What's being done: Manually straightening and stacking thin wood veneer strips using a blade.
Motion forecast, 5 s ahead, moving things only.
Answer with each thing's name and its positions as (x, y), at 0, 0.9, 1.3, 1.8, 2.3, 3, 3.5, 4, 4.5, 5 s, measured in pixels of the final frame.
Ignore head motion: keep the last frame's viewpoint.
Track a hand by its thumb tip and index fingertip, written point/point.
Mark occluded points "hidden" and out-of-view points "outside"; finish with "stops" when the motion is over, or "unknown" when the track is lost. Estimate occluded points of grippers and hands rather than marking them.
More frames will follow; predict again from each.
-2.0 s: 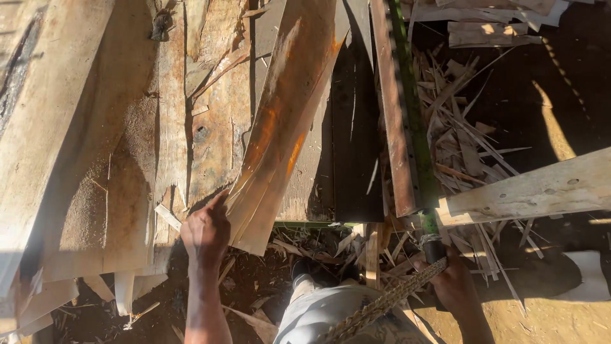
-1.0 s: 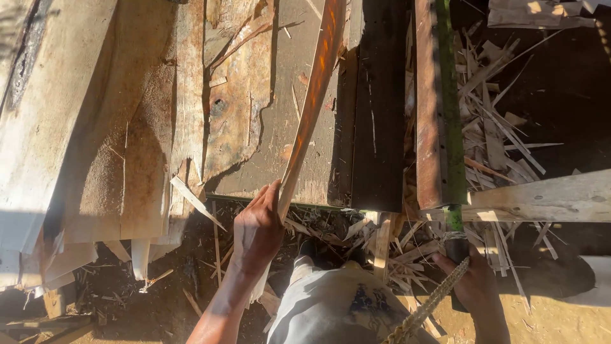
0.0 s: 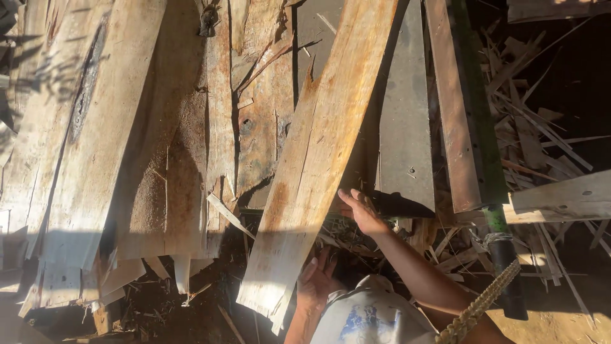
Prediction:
veneer strip with orange-brown stains: (325, 139) (211, 187) (246, 177) (242, 157) (253, 120) (253, 121) (237, 107) (351, 127) (387, 128) (389, 132)
green lever blade with black handle: (465, 115) (465, 115) (465, 115) (465, 115) (485, 134) (456, 136) (477, 120) (486, 111) (483, 121) (496, 138)
left hand: (315, 262)/(313, 247) (152, 270)/(151, 254) (180, 220)/(184, 212) (274, 172)/(267, 171) (263, 141)/(256, 145) (273, 141)/(271, 142) (263, 134)/(254, 130) (330, 115)/(331, 110) (371, 239)/(367, 228) (367, 223)/(361, 216)
right hand: (341, 192)/(342, 191) (319, 196)/(309, 191) (341, 186)/(340, 188) (441, 250)/(425, 239) (474, 271)/(493, 258) (448, 265)/(455, 258) (472, 273)/(487, 261) (466, 267)/(481, 262) (475, 267)/(484, 266) (480, 272)/(491, 271)

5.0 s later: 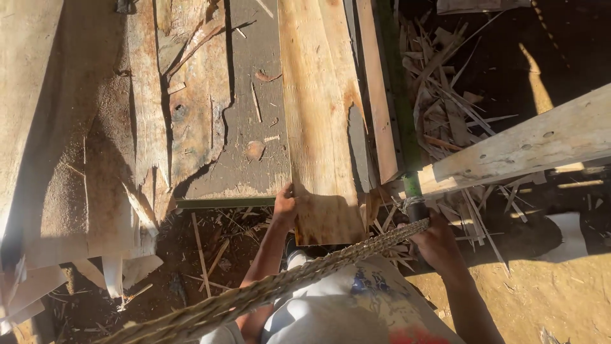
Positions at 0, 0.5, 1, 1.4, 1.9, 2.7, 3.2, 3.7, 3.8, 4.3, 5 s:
veneer strip with orange-brown stains: (320, 105) (323, 108) (245, 123) (243, 125) (184, 145) (187, 140) (188, 120) (199, 105) (199, 108) (193, 107) (173, 138)
green lever blade with black handle: (387, 91) (389, 93) (383, 95) (370, 92) (371, 87) (366, 95) (370, 100) (372, 76) (377, 71) (363, 96) (357, 76)
left hand: (308, 196)/(302, 190) (307, 192)/(301, 184) (143, 225)/(119, 202) (224, 196)/(236, 196) (153, 197)/(146, 198) (259, 160)/(263, 167) (206, 141)/(199, 146) (221, 127)/(218, 130) (223, 130)/(217, 135) (221, 128)/(226, 128) (201, 168)/(197, 163)
right hand: (401, 224)/(412, 222) (402, 225)/(412, 228) (400, 226)/(410, 220) (398, 226)/(408, 213) (398, 225)/(411, 219) (399, 231)/(415, 218) (401, 234)/(418, 214) (423, 219)/(434, 195) (429, 213)/(442, 193) (383, 231)/(395, 215) (336, 238)/(352, 203)

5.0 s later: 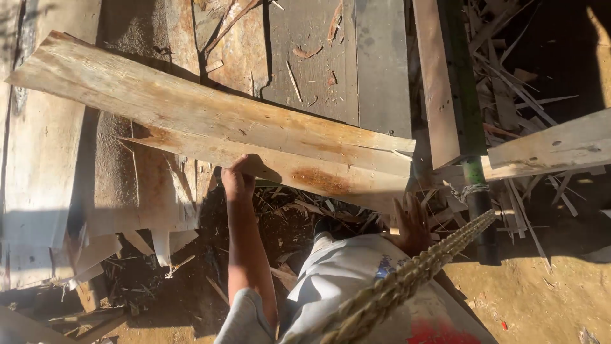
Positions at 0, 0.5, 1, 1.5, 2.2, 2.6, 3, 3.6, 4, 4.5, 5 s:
veneer strip with orange-brown stains: (220, 124) (248, 61) (400, 62) (371, 78) (357, 98) (285, 146) outside outside outside outside outside
left hand: (244, 156)/(239, 150) (250, 61)/(251, 61) (330, 162)/(320, 143) (333, 169)/(330, 173) (328, 176)/(325, 177) (307, 197)/(304, 195) (221, 270)/(218, 264) outside outside outside outside
right hand: (381, 233)/(400, 198) (408, 225)/(410, 213) (409, 192)/(404, 189) (394, 204)/(391, 199) (375, 224)/(380, 203) (365, 234)/(361, 215) (305, 233)/(293, 217) (23, 291)/outside (5, 280)/outside (65, 247)/(65, 235) (16, 285)/(15, 260)

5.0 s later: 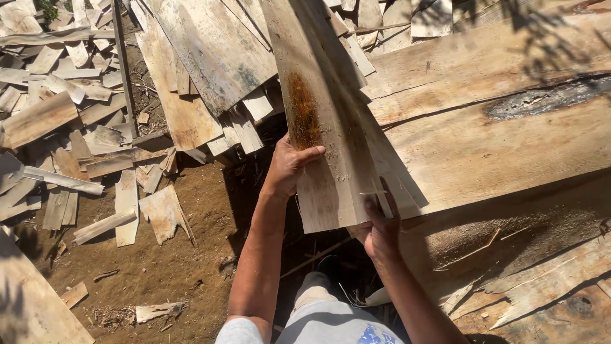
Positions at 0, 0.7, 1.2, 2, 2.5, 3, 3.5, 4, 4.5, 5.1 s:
veneer strip with orange-brown stains: (315, 86) (347, 67) (347, 67) (347, 67) (347, 67) (347, 67) (347, 67) (347, 67) (347, 67) hidden
veneer strip with dark knot: (520, 143) (520, 143) (520, 143) (520, 143) (520, 143) (531, 161) (553, 171) (588, 199) (569, 248) outside
wide pale veneer sheet: (468, 81) (468, 81) (468, 81) (468, 81) (468, 81) (468, 81) (483, 101) (513, 113) (523, 155) (513, 159)
left hand: (323, 147)/(317, 125) (376, 240)/(369, 215) (413, 323)/(415, 288) (395, 242)/(402, 218) (404, 227)/(409, 213) (425, 256)/(439, 222) (371, 145)/(360, 150) (398, 185)/(396, 186) (426, 237)/(431, 216) (457, 217)/(459, 191)
right hand: (367, 201)/(377, 179) (397, 256)/(402, 237) outside/(456, 340) outside (435, 237)/(419, 232) (451, 223)/(450, 215) (462, 239)/(467, 232) (520, 276)/(524, 264) outside outside

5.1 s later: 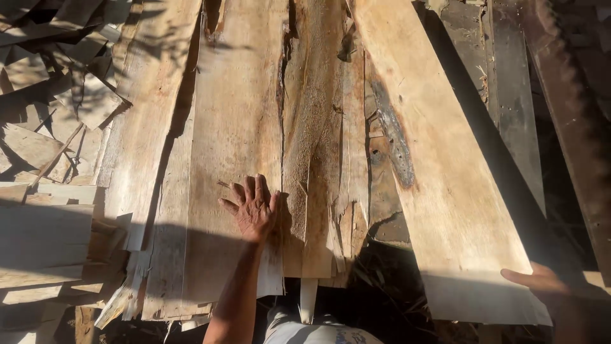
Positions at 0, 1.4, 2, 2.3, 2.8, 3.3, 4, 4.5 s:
green lever blade with black handle: (573, 124) (573, 124) (573, 124) (573, 124) (564, 165) (581, 164) (564, 165) (569, 166)
veneer strip with dark knot: (439, 158) (510, 194) (521, 168) (539, 184) (540, 190) (529, 178) (552, 187) (523, 180)
wide pale veneer sheet: (239, 143) (329, 119) stops
left hand: (276, 192)/(256, 175) (466, 214)/(451, 205) (438, 237)/(427, 227) (471, 261)/(461, 251) (477, 289)/(461, 260) (470, 263)/(466, 249) (491, 258)/(489, 230) (471, 246)/(467, 226)
right hand: (504, 273)/(511, 269) (487, 281)/(496, 249) (490, 285)/(481, 265) (551, 315)/(537, 295) outside/(594, 295) outside outside/(607, 276) outside/(609, 274)

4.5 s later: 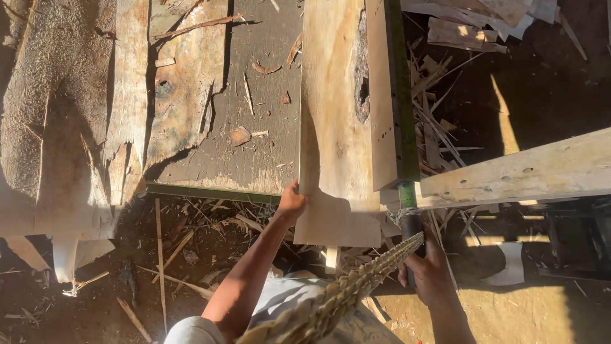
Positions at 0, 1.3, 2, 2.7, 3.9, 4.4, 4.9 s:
green lever blade with black handle: (393, 96) (388, 110) (382, 117) (397, 141) (389, 107) stops
veneer strip with dark knot: (336, 119) (338, 107) (333, 112) (314, 148) (304, 117) (314, 133) (298, 126)
narrow veneer offcut: hidden hidden hidden hidden (365, 244) (370, 273) hidden
left hand: (311, 199)/(312, 177) (321, 165)/(319, 147) (316, 162)/(311, 143) (292, 214)/(288, 208) (265, 211)/(272, 210) (283, 241)/(279, 231) (285, 232)/(282, 212)
right hand: (401, 248)/(408, 219) (385, 244)/(398, 231) (379, 236)/(387, 229) (390, 242)/(395, 237) (357, 291)/(364, 280) (370, 276)/(372, 268) (333, 274)/(315, 260)

